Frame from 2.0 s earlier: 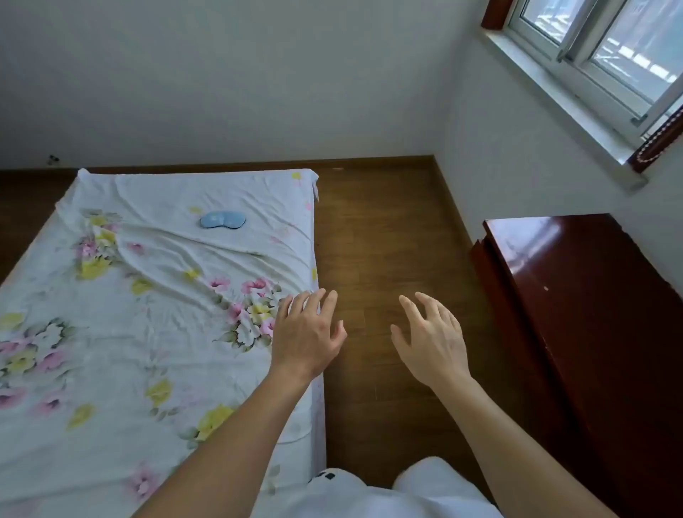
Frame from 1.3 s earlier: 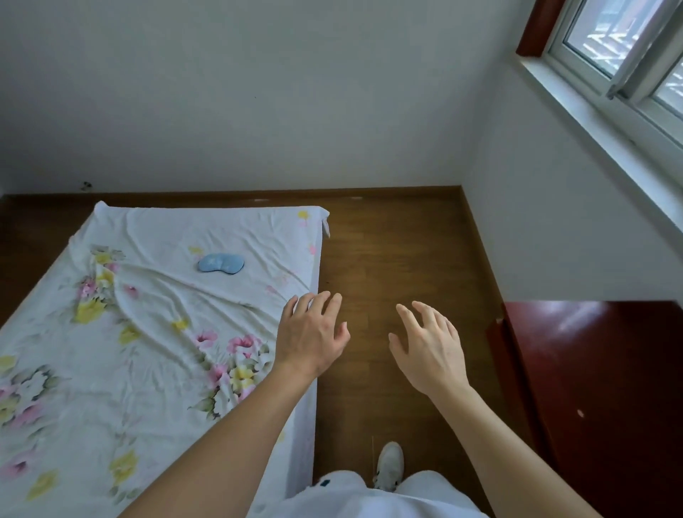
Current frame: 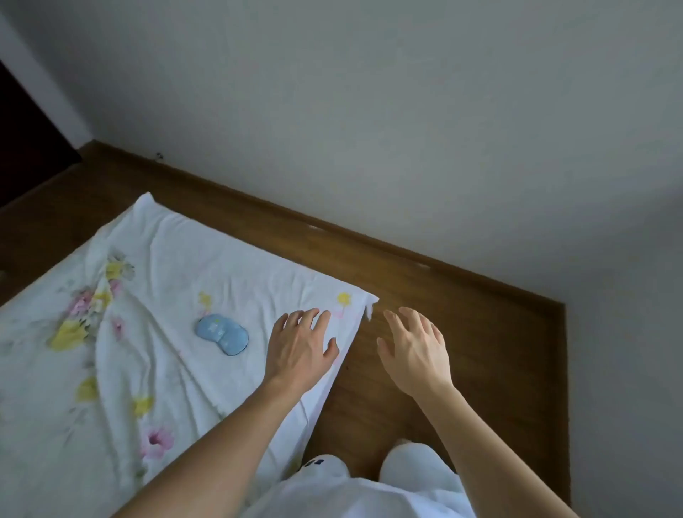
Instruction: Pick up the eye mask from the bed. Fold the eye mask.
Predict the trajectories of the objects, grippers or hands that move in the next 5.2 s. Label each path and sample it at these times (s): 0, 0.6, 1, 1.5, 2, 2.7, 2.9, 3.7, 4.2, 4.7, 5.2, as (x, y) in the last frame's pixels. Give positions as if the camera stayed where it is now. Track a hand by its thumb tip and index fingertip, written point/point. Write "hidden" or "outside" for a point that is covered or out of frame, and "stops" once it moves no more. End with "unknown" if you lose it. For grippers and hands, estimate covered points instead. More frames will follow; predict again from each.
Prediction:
light blue eye mask: (222, 333) (222, 333) (222, 333) (222, 333) (222, 333) (222, 333) (217, 331) (243, 310) (238, 314) (241, 304) (213, 263)
left hand: (336, 343)/(324, 317) (269, 266)/(252, 259) (228, 275)/(207, 275) (220, 329)/(203, 325) (226, 358)/(218, 345) (222, 355)/(216, 341) (227, 350)/(219, 333) (244, 311)/(241, 310) (241, 312)/(241, 306) (235, 299)/(240, 299) (212, 251)/(209, 259)
right hand: (378, 339)/(388, 314) (294, 237)/(287, 222) (257, 236)/(245, 225) (245, 290)/(231, 280) (251, 339)/(233, 331) (239, 341)/(234, 341) (233, 334)/(232, 335) (225, 300)/(220, 299) (246, 306)/(237, 309) (251, 299)/(239, 301) (220, 244)/(212, 230)

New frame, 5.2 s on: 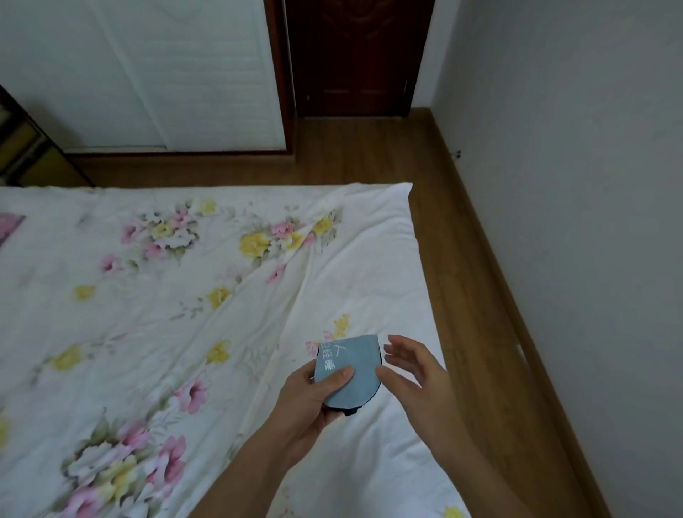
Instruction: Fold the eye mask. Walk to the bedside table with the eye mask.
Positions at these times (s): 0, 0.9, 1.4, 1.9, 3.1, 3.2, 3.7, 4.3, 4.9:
light blue eye mask: (349, 372) (427, 391) outside outside outside outside (634, 188) (536, 84) (482, 48)
left hand: (354, 377)/(350, 365) (461, 420)/(439, 397) outside unknown
right hand: (377, 369)/(388, 342) (503, 411)/(475, 399) outside unknown

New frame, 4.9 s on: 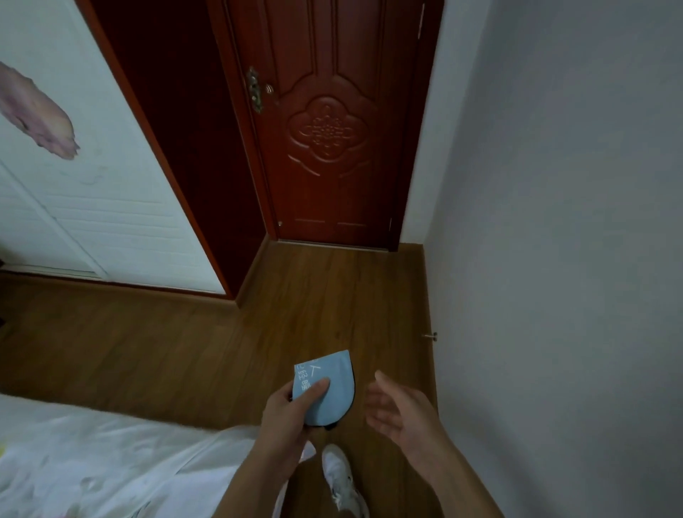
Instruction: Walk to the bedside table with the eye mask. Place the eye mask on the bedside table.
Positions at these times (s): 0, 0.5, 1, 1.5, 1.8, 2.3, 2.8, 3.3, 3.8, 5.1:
light blue eye mask: (324, 388) (246, 263) (150, 252) (84, 218) (33, 218) outside outside outside outside outside
left hand: (331, 391)/(328, 384) (247, 255)/(247, 263) (150, 242)/(153, 253) (85, 207)/(88, 221) (35, 207)/(38, 222) outside outside outside outside outside
right hand: (370, 380)/(368, 390) (275, 251)/(277, 263) (182, 232)/(184, 246) (102, 203)/(107, 216) (51, 204)/(58, 218) outside outside outside outside outside

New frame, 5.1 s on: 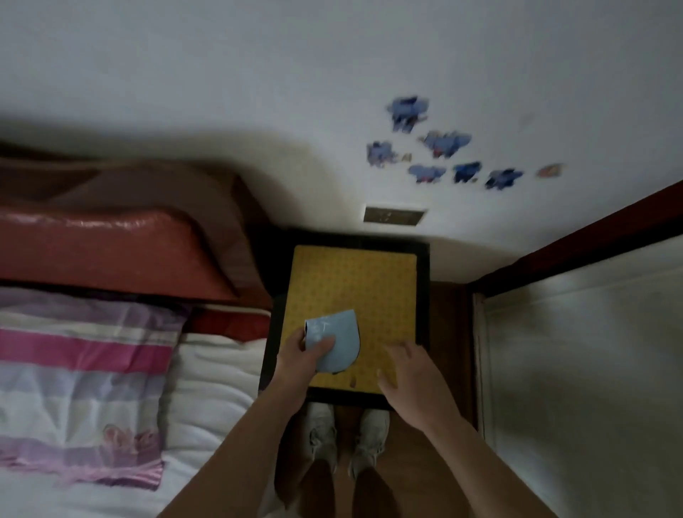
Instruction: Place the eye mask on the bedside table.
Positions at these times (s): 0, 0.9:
left hand: (333, 340)/(327, 331) (329, 370)/(328, 337)
right hand: (378, 369)/(383, 341) (356, 385)/(372, 347)

